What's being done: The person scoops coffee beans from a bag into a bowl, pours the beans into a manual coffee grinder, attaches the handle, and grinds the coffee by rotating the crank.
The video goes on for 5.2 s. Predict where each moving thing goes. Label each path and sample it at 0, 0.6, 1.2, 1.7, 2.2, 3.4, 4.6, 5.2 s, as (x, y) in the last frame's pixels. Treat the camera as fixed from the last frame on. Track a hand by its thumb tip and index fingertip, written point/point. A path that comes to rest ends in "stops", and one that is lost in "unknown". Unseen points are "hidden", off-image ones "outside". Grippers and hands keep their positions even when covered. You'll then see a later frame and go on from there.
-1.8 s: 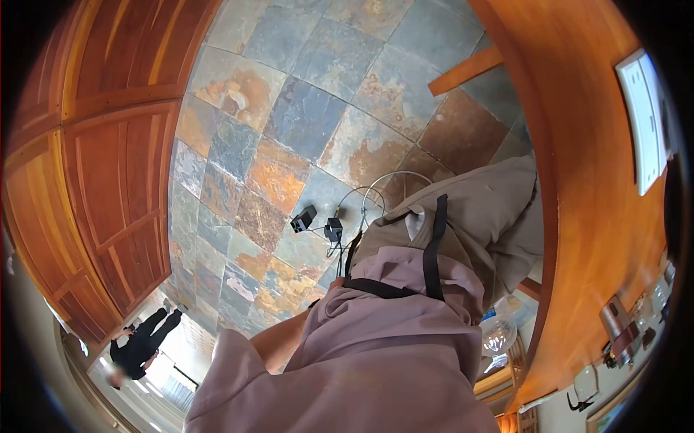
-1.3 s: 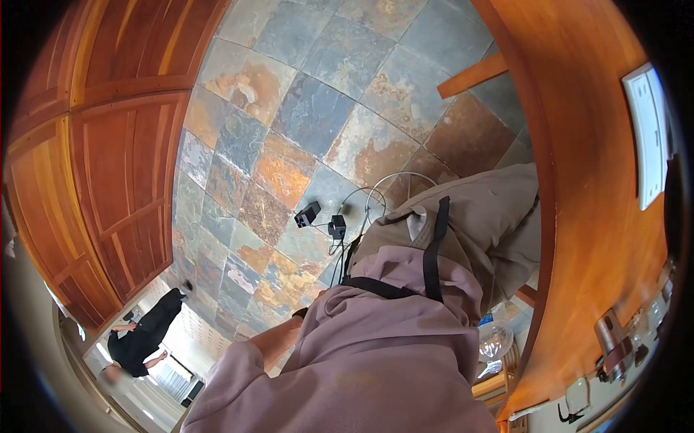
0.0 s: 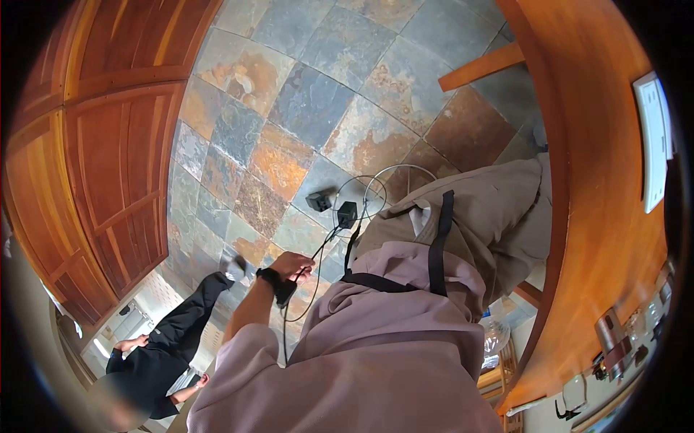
steel manual coffee grinder with crank: hidden hidden hidden hidden hidden (612, 357) hidden (635, 339)
black electronics box with cables: (347, 214) (328, 225) (340, 235) hidden hidden hidden hidden hidden
left hand: (313, 260)/(312, 266) (309, 292)/(306, 296) (216, 272)/(219, 264) (320, 236)/(329, 217) (316, 269)/(314, 272) (592, 377)/(630, 342) (622, 352)/(636, 339) (620, 352)/(636, 339)
right hand: (421, 373)/(417, 366) (416, 378)/(411, 371) (406, 385)/(400, 378) (403, 389)/(396, 383) (401, 390)/(393, 385) unknown

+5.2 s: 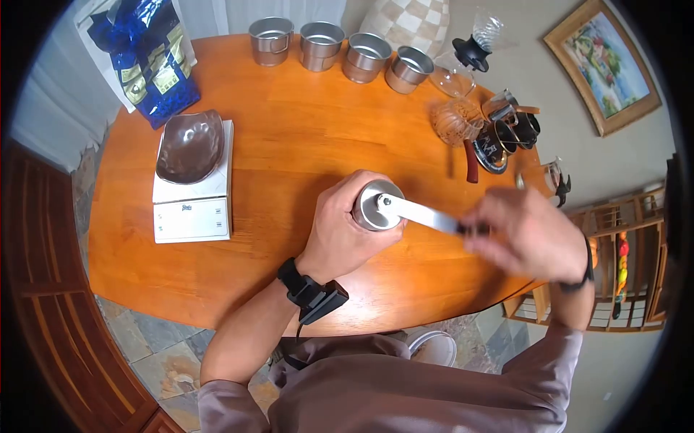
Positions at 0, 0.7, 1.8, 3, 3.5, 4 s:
steel manual coffee grinder with crank: (377, 207) (382, 206) (356, 203) (372, 196) (373, 211) (372, 224)
left hand: (403, 220)/(391, 193) (402, 225)/(395, 195) (382, 218)/(374, 193) (386, 213)/(376, 184) (392, 227)/(384, 196) (385, 225)/(378, 195)
right hand: (468, 247)/(472, 232) (471, 236)/(477, 223) (307, 130)/(324, 119) (435, 304)/(438, 289) (430, 153)/(438, 143) (326, 190)/(327, 178)

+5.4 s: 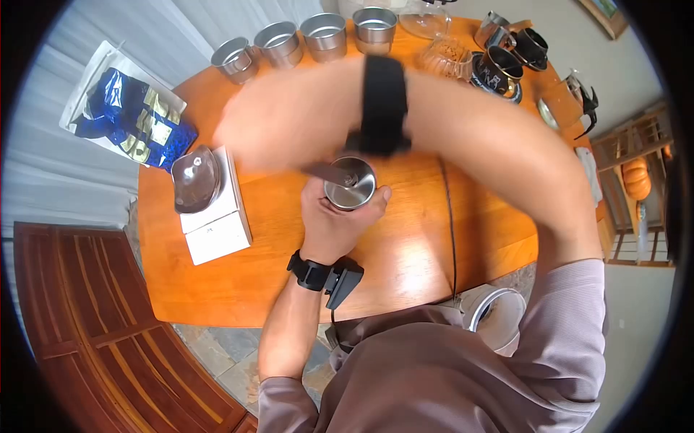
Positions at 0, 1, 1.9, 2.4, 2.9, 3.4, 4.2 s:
steel manual coffee grinder with crank: (349, 185) (353, 179) (341, 172) (343, 192) (345, 178) (336, 173) (325, 163)
left hand: (382, 188)/(368, 166) (385, 186)/(361, 157) (380, 180)/(355, 154) (376, 188)/(362, 169) (375, 190)/(358, 163) (377, 178)/(354, 154) (367, 169)/(344, 145)
right hand: (277, 154)/(282, 140) (441, 144)/(447, 123) (448, 231)/(450, 213) (275, 161)/(287, 144) (273, 141)/(269, 133) (392, 271)/(389, 255) (403, 246)/(404, 218)

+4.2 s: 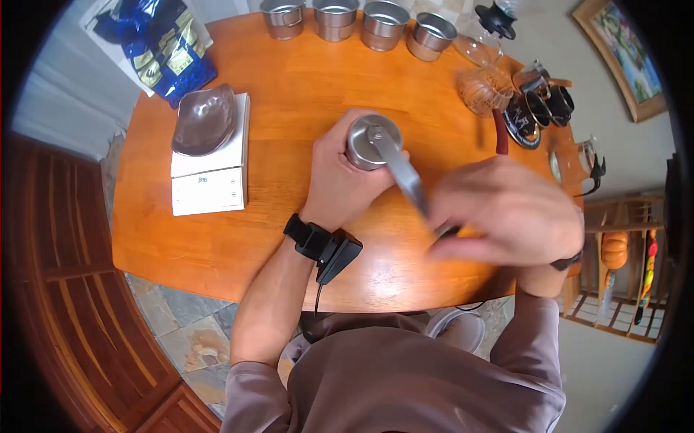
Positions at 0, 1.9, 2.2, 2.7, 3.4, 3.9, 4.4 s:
steel manual coffee grinder with crank: (373, 144) hidden (407, 167) (404, 159) (415, 168) (413, 179) (414, 177)
left hand: (406, 164)/(391, 133) (411, 183)/(404, 180) (434, 185)/(421, 160) (434, 174)/(419, 148) (442, 188)/(430, 156) (440, 197)/(431, 165) (418, 190)/(416, 164)
right hand: (437, 250)/(446, 222) (472, 280)/(461, 268) (342, 95)/(363, 85) (431, 284)/(443, 278) (461, 279)/(474, 274) (449, 94)/(466, 92) (341, 217)/(362, 209)

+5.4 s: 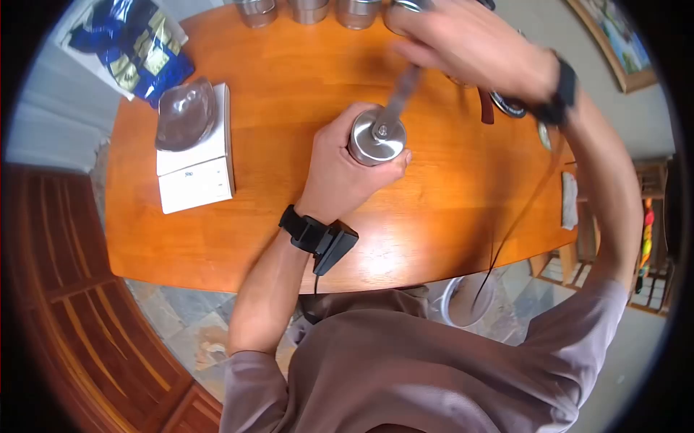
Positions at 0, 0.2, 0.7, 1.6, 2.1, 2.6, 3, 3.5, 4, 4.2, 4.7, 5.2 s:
steel manual coffee grinder with crank: (376, 139) (378, 134) (376, 140) (370, 134) (358, 127) (372, 125) (358, 126) (371, 125) (365, 126) (362, 126) (359, 126) (368, 124)
left hand: (406, 152)/(390, 125) (407, 153)/(391, 120) (404, 159)/(387, 127) (398, 147)/(381, 117) (392, 142)/(379, 118) (395, 148)/(379, 117) (399, 148)/(378, 117) (395, 148)/(379, 115) (396, 149)/(380, 118) (392, 147)/(376, 113) stops
right hand: (409, 56)/(420, 46) (451, 212)/(469, 205) (382, 53)/(404, 43) (361, 49)/(374, 37) (353, 238)/(346, 218) (438, 81)/(446, 68) (381, 243)/(383, 229) (421, 69)/(427, 55) (299, 196)/(292, 175) (316, 49)/(324, 36) (376, 236)/(379, 222) (454, 103)/(456, 88)

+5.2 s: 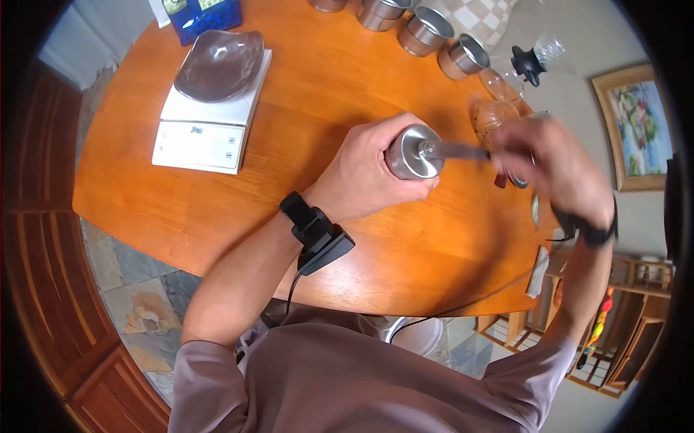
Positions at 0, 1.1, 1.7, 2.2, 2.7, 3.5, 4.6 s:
right hand: (499, 165)/(504, 152) (402, 275)/(399, 258) (447, 290)/(459, 280) (497, 140)/(508, 137) (443, 152)/(447, 128) (443, 62)/(445, 56) (506, 177)/(514, 162)

